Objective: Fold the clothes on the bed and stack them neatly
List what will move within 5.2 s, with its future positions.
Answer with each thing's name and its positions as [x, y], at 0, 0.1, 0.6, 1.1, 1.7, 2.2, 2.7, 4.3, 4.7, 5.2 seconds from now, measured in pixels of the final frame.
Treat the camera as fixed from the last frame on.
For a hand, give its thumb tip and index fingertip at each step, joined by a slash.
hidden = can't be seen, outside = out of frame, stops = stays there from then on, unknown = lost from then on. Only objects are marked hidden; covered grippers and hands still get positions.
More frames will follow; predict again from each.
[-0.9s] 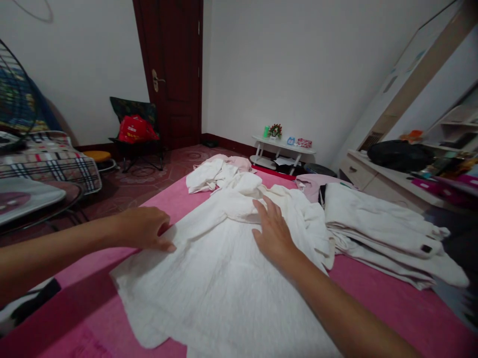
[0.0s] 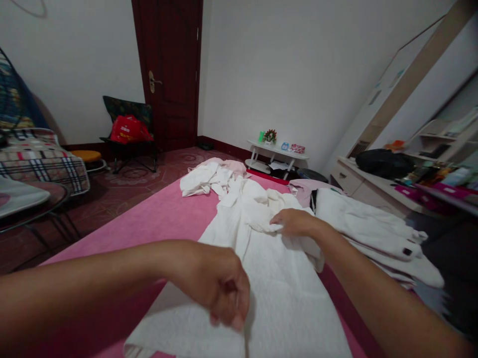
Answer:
white textured shirt: [250, 268] [248, 271] [249, 256] [250, 266] [244, 258] [247, 261] [238, 260] [247, 260] [246, 264] [245, 265]
left hand: [240, 325]/[237, 321] [248, 267]/[244, 271] [242, 255]/[238, 251] [253, 256]/[255, 260] [249, 208]/[252, 200] [257, 215]/[253, 199] [242, 181]/[245, 184] unknown
right hand: [284, 230]/[271, 224] [276, 222]/[268, 215] [257, 199]/[261, 193] [256, 205]/[257, 194] [274, 208]/[271, 199] [289, 210]/[290, 213] [241, 267]/[231, 249] [256, 212]/[256, 212] [258, 251]/[249, 251] [259, 234]/[256, 224]

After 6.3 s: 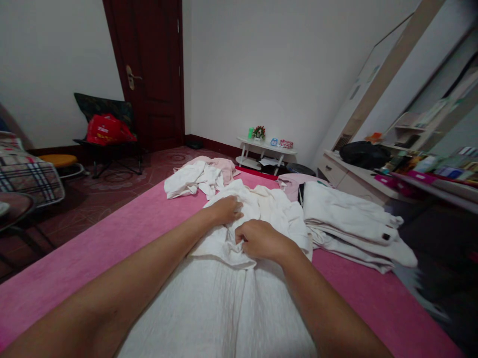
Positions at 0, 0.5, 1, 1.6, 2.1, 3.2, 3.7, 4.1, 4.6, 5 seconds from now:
right hand: [250, 245]/[238, 246] [250, 235]/[245, 230] [257, 230]/[254, 225] [260, 229]/[258, 225] [254, 237]/[251, 232] stops

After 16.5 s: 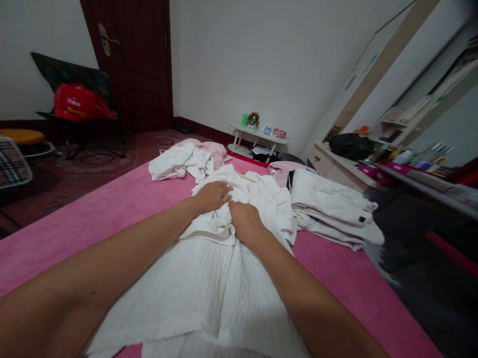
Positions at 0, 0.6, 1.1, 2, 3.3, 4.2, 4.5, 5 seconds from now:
white textured shirt: [217, 249] [221, 249] [222, 248] [224, 260] [238, 249] [242, 244] [242, 246] [238, 212]
left hand: [231, 196]/[233, 192] [231, 196]/[233, 191] [234, 204]/[233, 190] [176, 299]/[196, 273] [244, 316]/[247, 320] [211, 263]/[227, 254] unknown

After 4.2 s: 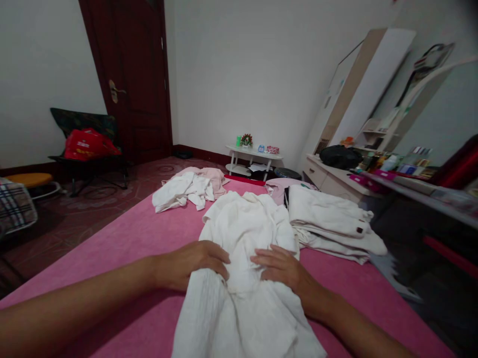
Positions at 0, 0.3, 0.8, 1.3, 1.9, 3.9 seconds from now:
white textured shirt: [243, 271] [243, 273] [237, 237] [241, 237] [252, 235] [205, 233]
right hand: [268, 293]/[258, 285] [269, 260]/[267, 262] [264, 221]/[268, 203] [255, 265]/[252, 244] [221, 270]/[215, 236] [249, 234]/[251, 216]

